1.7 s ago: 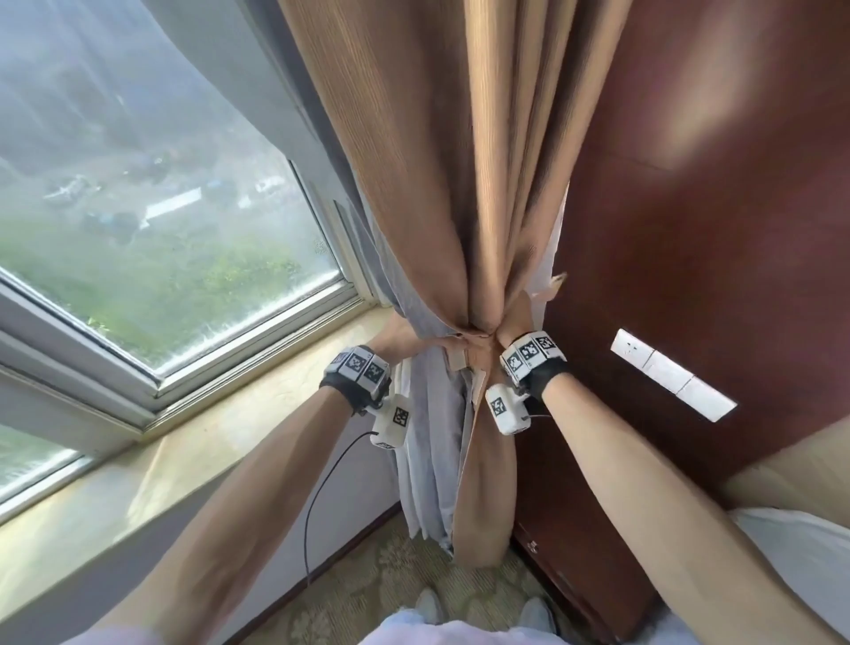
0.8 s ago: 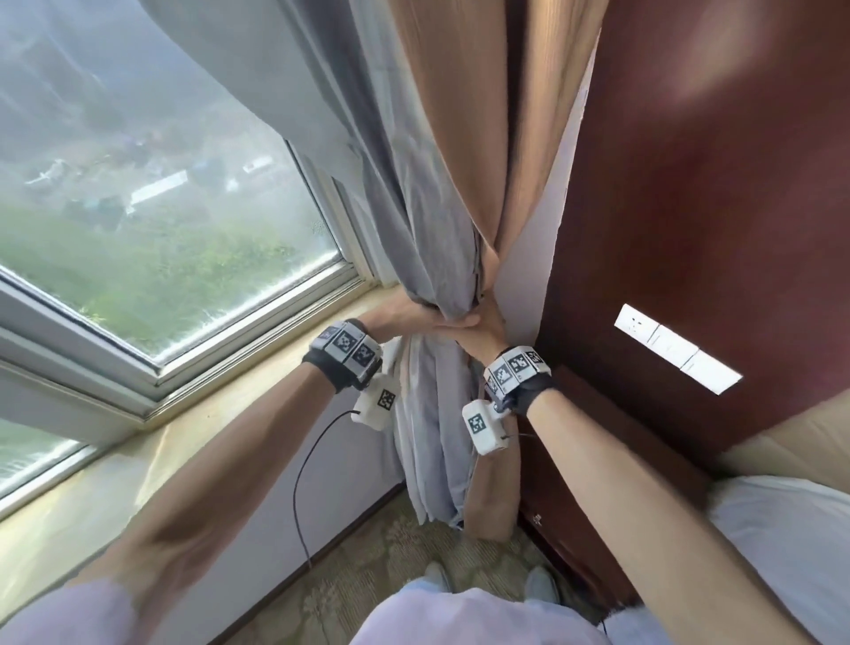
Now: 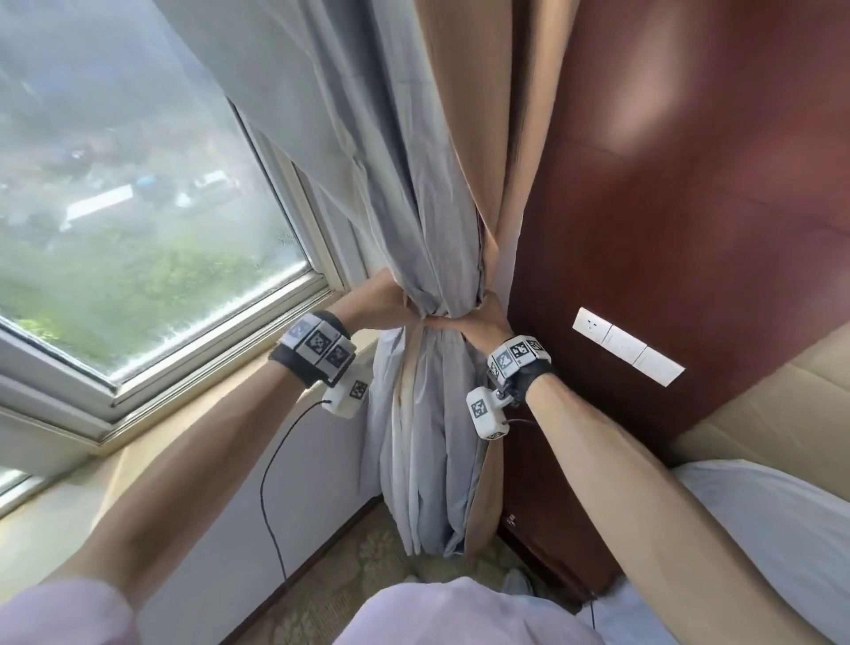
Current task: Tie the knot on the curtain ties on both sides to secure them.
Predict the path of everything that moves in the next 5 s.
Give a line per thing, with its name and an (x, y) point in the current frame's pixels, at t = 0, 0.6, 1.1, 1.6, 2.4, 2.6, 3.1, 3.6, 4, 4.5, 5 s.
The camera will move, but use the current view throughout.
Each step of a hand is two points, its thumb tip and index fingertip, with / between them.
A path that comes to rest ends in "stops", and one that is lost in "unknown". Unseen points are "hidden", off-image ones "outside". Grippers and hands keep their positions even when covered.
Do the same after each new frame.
tan and grey curtain: (452, 226) (454, 240) (466, 245) (467, 236) (440, 235) (423, 237) (428, 239) (434, 242) (435, 242) (453, 247) (458, 256)
tan fabric curtain tie: hidden hidden hidden (409, 329) (353, 342) (336, 347) (433, 348) (442, 353) (451, 347) (458, 354) (470, 363)
left hand: (424, 316)/(437, 297) (442, 325)/(417, 274) (421, 317)/(425, 304) (430, 308)/(425, 310) (369, 309)/(356, 325) (375, 297)/(360, 318) (421, 310)/(417, 326) (437, 320)/(390, 296) (448, 329)/(424, 285) (454, 336)/(429, 295) (457, 344)/(437, 302)
right hand: (422, 326)/(443, 296) (441, 339)/(445, 308) (444, 340)/(462, 309) (455, 337)/(469, 302) (438, 324)/(447, 292) (421, 324)/(433, 294) (415, 322)/(427, 296) (427, 319)/(437, 289) (430, 316)/(464, 281) (464, 343)/(506, 330) (497, 367)/(499, 370)

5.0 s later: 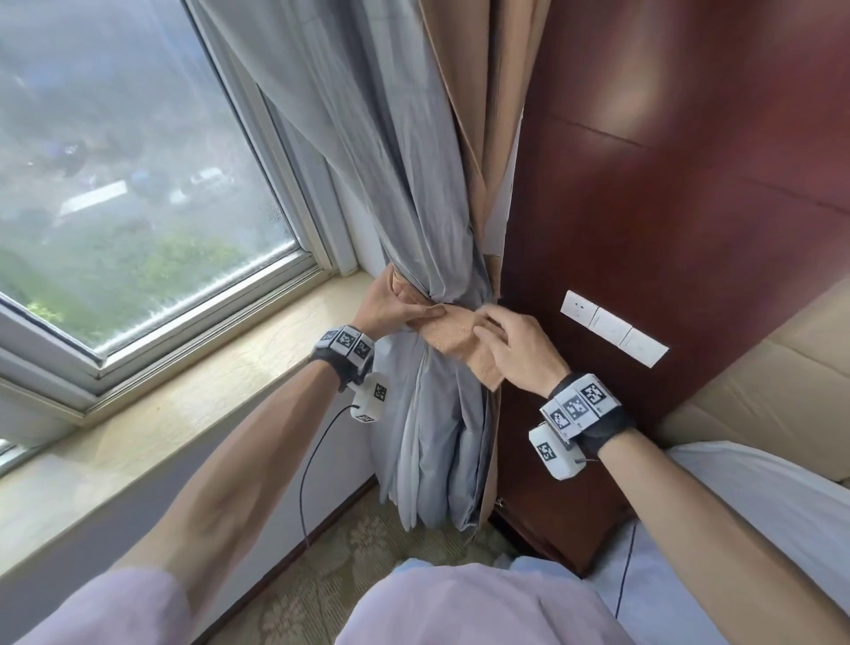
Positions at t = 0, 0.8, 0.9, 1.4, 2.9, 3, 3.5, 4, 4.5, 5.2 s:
tan and grey curtain: (441, 226) (438, 231) (436, 239) (420, 233) (414, 237) (411, 236) (407, 224) (402, 213) stops
tan fabric curtain tie: (452, 331) (442, 358) (445, 356) (433, 324) (426, 343) (428, 339) (415, 343) (419, 341) (413, 342) (413, 304)
left hand: (440, 313)/(421, 272) (428, 326)/(424, 280) (433, 324)/(419, 283) (399, 314)/(402, 304) (414, 335)/(407, 306) (420, 330)/(410, 304) (435, 291)/(346, 241) (400, 280)/(396, 254) (422, 291)/(407, 272) (371, 270)/(370, 242)
right hand: (477, 332)/(479, 336) (464, 357)/(453, 344) (464, 352)/(453, 341) (449, 315)/(446, 318) (413, 330)/(432, 340) (417, 324)/(437, 334) (422, 342)/(429, 336) (431, 343)/(446, 334) (418, 348)/(437, 340) (450, 282)/(436, 272)

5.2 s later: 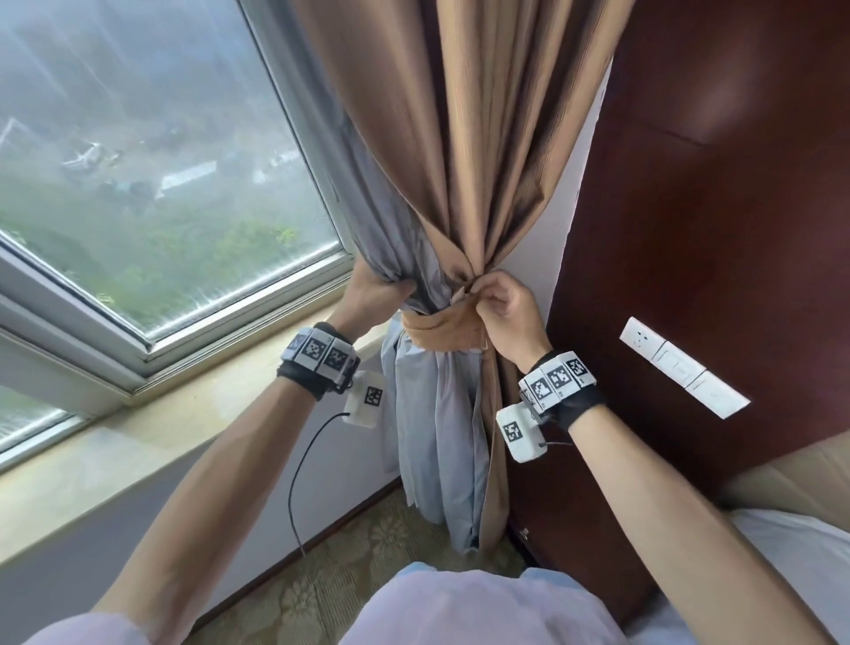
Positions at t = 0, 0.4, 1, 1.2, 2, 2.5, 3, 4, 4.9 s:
tan fabric curtain tie: (445, 328) (444, 317) (441, 345) (449, 355) (472, 306) (470, 303) (470, 319) (471, 304) (465, 306)
left hand: (403, 288)/(406, 257) (415, 277)/(363, 225) (444, 338)/(429, 334) (447, 344)/(445, 343) (474, 299)/(458, 308) (474, 299)/(449, 312) (473, 307)/(457, 317) (462, 292)/(454, 310) (476, 307)/(449, 310)
right hand: (489, 308)/(473, 297) (485, 325)/(466, 301) (465, 294)/(467, 269) (454, 286)/(466, 275) (466, 294)/(469, 289) (460, 291)/(467, 285) (462, 288)/(469, 281) (457, 289)/(463, 284) (459, 294)/(463, 294)

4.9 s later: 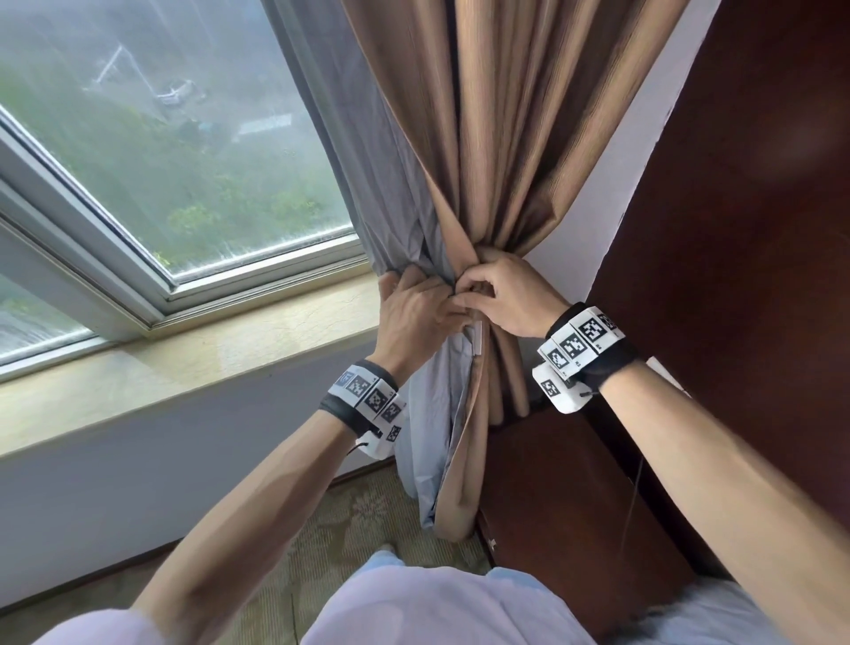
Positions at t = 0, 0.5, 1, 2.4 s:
tan and grey curtain: (452, 226) (458, 220) (457, 223) (477, 221)
tan fabric curtain tie: (460, 314) (457, 314) (470, 321) (476, 305)
left hand: (470, 317)/(444, 314) (461, 340)/(445, 305) (482, 333)/(453, 316) (462, 317)/(452, 320)
right hand: (455, 301)/(460, 301) (455, 299)/(462, 297) (454, 308)/(463, 306) (472, 310)/(493, 283)

